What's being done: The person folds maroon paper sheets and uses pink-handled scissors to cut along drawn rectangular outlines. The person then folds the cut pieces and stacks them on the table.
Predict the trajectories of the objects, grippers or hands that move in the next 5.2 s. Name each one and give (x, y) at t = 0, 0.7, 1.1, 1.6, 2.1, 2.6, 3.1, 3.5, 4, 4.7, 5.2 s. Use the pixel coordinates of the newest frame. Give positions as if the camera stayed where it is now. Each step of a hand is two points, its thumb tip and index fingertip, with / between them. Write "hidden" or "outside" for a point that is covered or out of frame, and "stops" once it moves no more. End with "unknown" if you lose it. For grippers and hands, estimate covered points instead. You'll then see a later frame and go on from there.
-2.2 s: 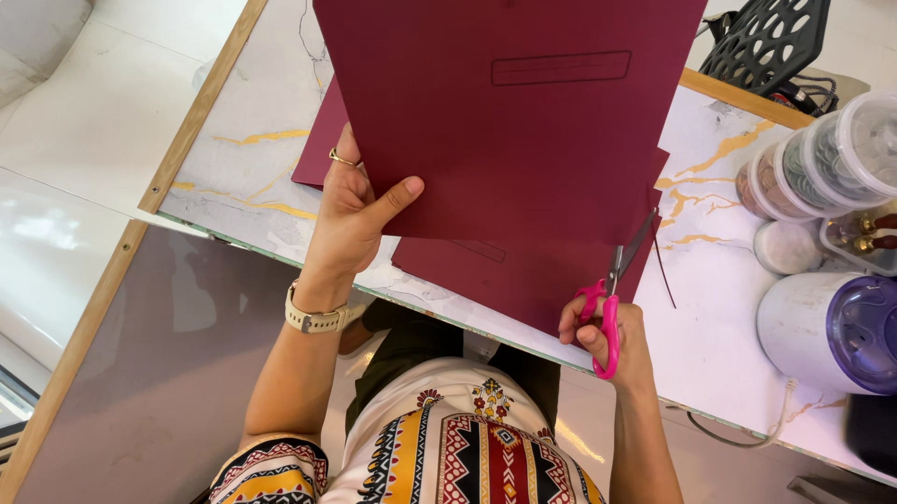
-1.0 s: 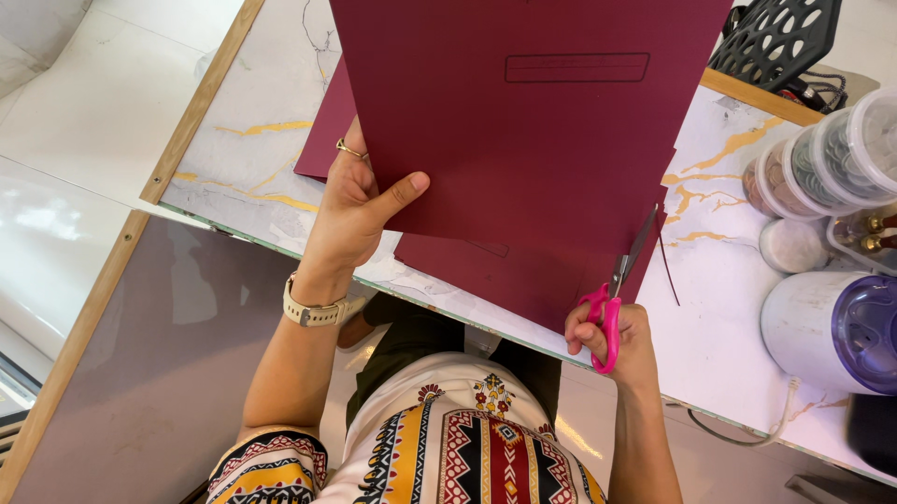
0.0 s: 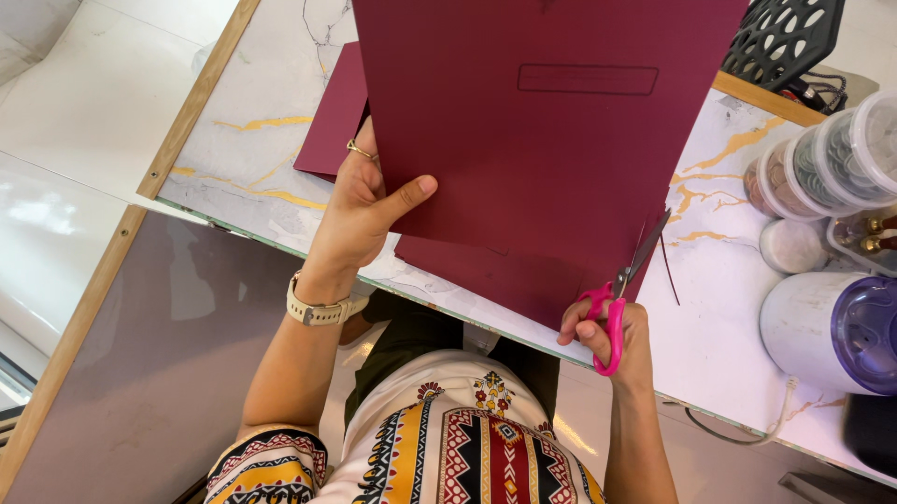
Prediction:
left hand: (435, 175)/(411, 99) (448, 194)/(433, 128) (452, 202)/(439, 136) (457, 218)/(449, 149) (467, 237)/(464, 169) (468, 238)/(467, 177) (465, 257)/(466, 193) (464, 256)/(467, 193) (450, 261)/(452, 206) (448, 234)/(453, 186) (487, 195)/(471, 151)
right hand: (573, 326)/(564, 333) (571, 307)/(575, 335) (578, 307)/(577, 335) (580, 308)/(589, 333) (589, 309)/(597, 330) (596, 307)/(600, 327) (614, 303)/(613, 320) (620, 303)/(616, 318) (626, 296)/(619, 308) (646, 262)/(667, 263) (653, 254)/(616, 257)

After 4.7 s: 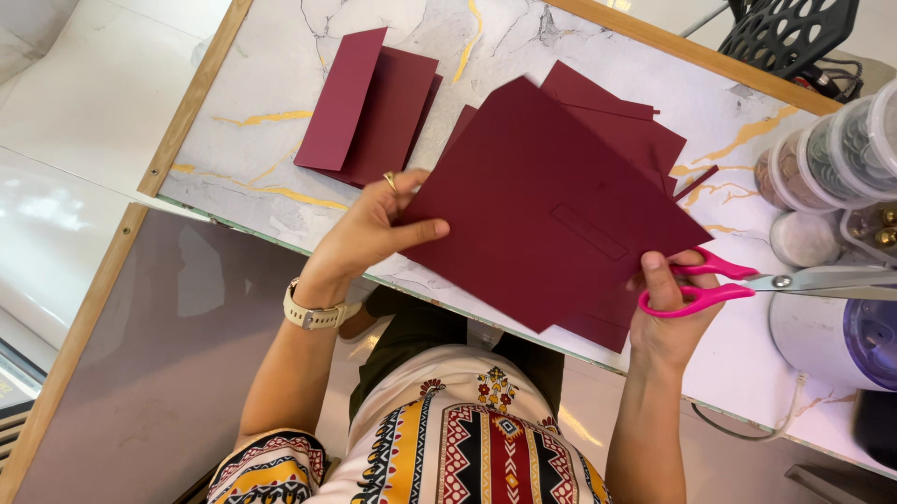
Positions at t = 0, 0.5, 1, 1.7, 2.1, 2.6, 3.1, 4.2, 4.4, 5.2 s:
left hand: (448, 229)/(452, 180) (488, 189)/(470, 144) (416, 158)/(387, 95) (433, 163)/(411, 104) (434, 166)/(415, 106) (431, 165)/(411, 107) (427, 167)/(407, 108) (430, 173)/(412, 113) (432, 173)/(414, 111) (450, 196)/(438, 134)
right hand: (651, 256)/(672, 257) (658, 249)/(619, 252) (581, 323)/(570, 327) (580, 321)/(571, 328) (580, 325)/(571, 327) (584, 335)/(569, 324) (577, 331)/(566, 323) (564, 320)/(569, 335) (562, 319)/(570, 337) (565, 313)/(572, 331)

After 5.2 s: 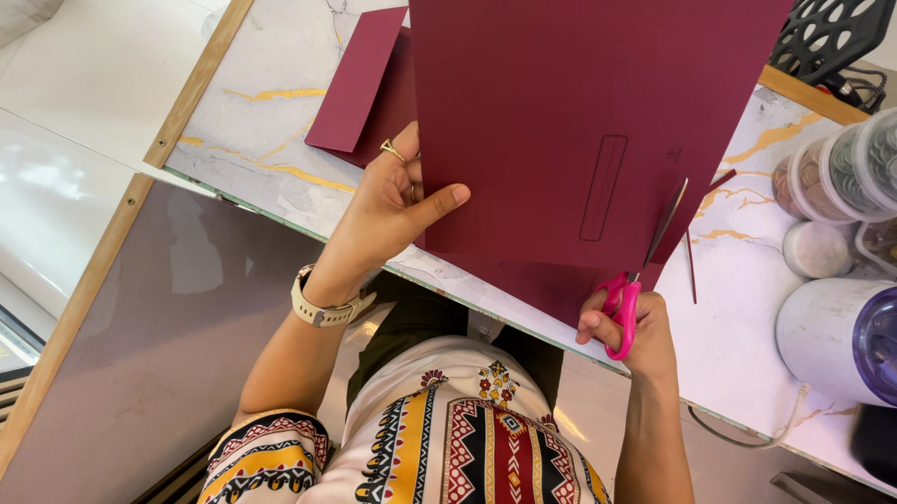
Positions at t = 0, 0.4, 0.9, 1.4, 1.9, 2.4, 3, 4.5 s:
left hand: (472, 188)/(464, 122) (471, 190)/(466, 125) (481, 206)/(480, 138) (479, 202)/(478, 129) (480, 200)/(478, 127) (457, 182)/(456, 126) (482, 219)/(485, 152) (483, 222)/(487, 156)
right hand: (578, 313)/(582, 331) (573, 312)/(586, 335) (576, 310)/(585, 334) (573, 308)/(585, 335) (570, 312)/(581, 334) (582, 355)/(566, 346) (572, 312)/(578, 316) (572, 306)/(593, 329)

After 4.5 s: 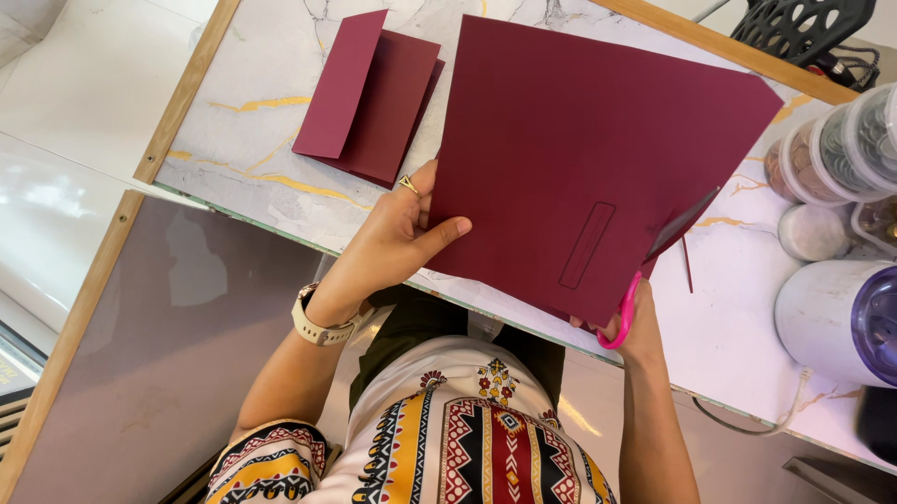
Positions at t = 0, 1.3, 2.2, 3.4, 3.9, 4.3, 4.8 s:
left hand: (467, 221)/(467, 154) (483, 225)/(464, 216) (481, 258)/(482, 192) (538, 300)/(548, 258) (585, 181)/(588, 186) (556, 216)/(560, 226) (552, 224)/(555, 230)
right hand: (563, 300)/(586, 323) (585, 299)/(597, 309) (606, 312)/(613, 315) (641, 322)/(642, 318) (649, 309)/(647, 303) (650, 312)/(647, 303) (662, 311)/(657, 300)

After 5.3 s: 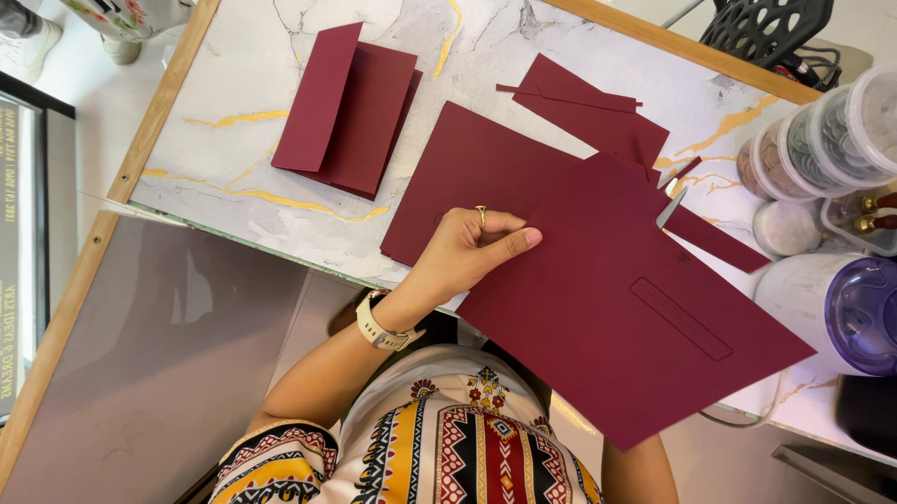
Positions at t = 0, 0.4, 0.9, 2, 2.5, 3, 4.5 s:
left hand: (532, 236)/(536, 240) (538, 235)/(543, 241) (510, 234)/(509, 252) (506, 247)/(498, 263) (544, 270)/(566, 233) (563, 268)/(587, 216) (566, 277)/(563, 258)
right hand: (654, 315)/(648, 303) (687, 293)/(678, 278) (697, 291)/(688, 274) (638, 243)/(648, 220) (607, 249)/(608, 245) (602, 258)/(608, 260) (604, 268)/(605, 275)

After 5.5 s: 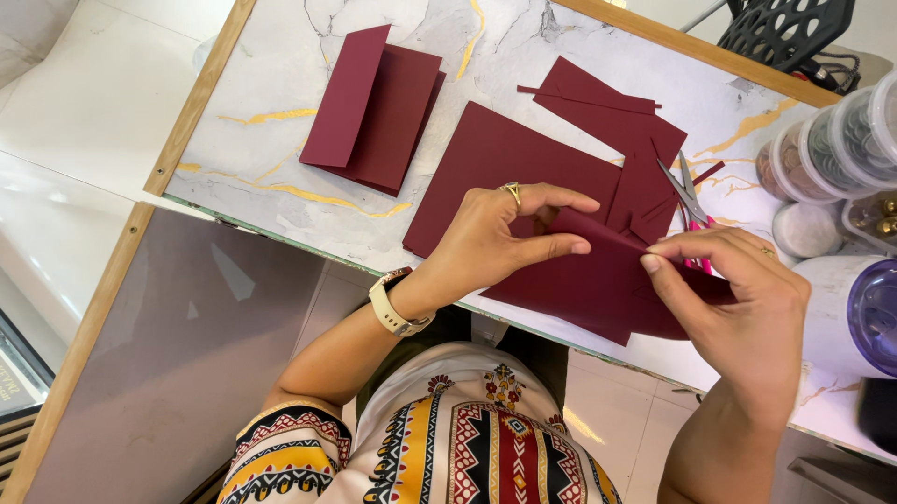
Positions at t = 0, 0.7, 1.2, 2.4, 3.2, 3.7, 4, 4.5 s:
left hand: (586, 252)/(593, 207) (585, 248)/(594, 202) (585, 253)/(594, 217) (592, 249)/(595, 240) (598, 256)/(603, 240) (601, 223)/(592, 227) (614, 206)/(596, 213) (576, 179)/(588, 157)
right hand: (653, 251)/(658, 258) (638, 249)/(644, 243) (642, 255)/(651, 259) (653, 254)/(655, 264) (629, 254)/(633, 254) (645, 267)/(652, 245) (629, 262)/(644, 262) (590, 213)/(582, 222)

